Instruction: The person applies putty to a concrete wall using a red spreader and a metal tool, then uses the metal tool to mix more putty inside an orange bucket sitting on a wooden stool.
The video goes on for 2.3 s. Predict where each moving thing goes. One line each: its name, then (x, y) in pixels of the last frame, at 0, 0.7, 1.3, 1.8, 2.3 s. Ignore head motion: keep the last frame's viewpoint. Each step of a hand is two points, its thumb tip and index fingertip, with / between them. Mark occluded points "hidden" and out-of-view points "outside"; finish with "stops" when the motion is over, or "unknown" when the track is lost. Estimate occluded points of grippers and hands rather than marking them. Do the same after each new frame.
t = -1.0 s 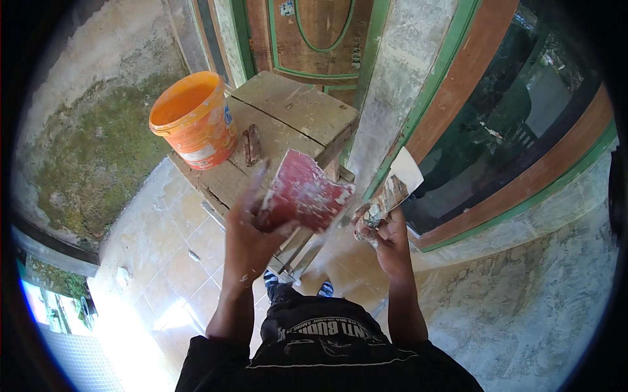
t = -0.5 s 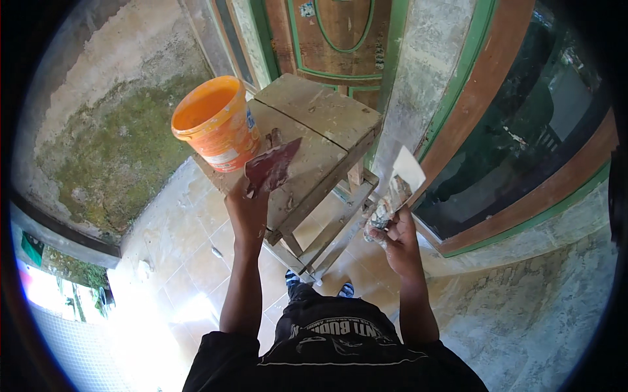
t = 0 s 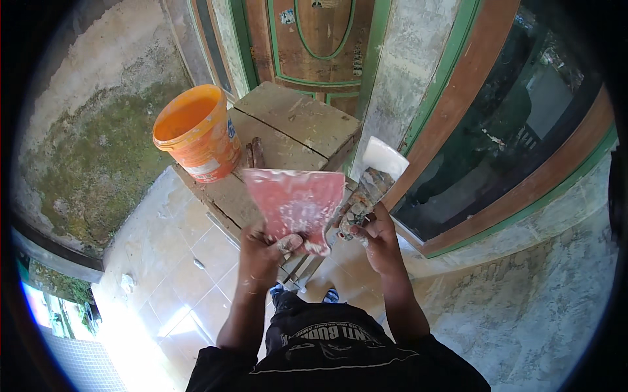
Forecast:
red plastic spreader: (296, 204) (349, 239) (361, 248) (337, 239) (389, 257)
metal putty knife: (372, 183) (371, 198) (375, 216) (392, 201) (418, 202)
left hand: (302, 238)/(296, 222) (343, 266)/(335, 231) (349, 270)/(344, 233) (317, 265)/(312, 219) (364, 270)/(368, 251)
right hand: (350, 228)/(354, 199) (348, 257)/(347, 233) (359, 263)/(367, 229) (384, 249)/(386, 223) (402, 249)/(378, 228)

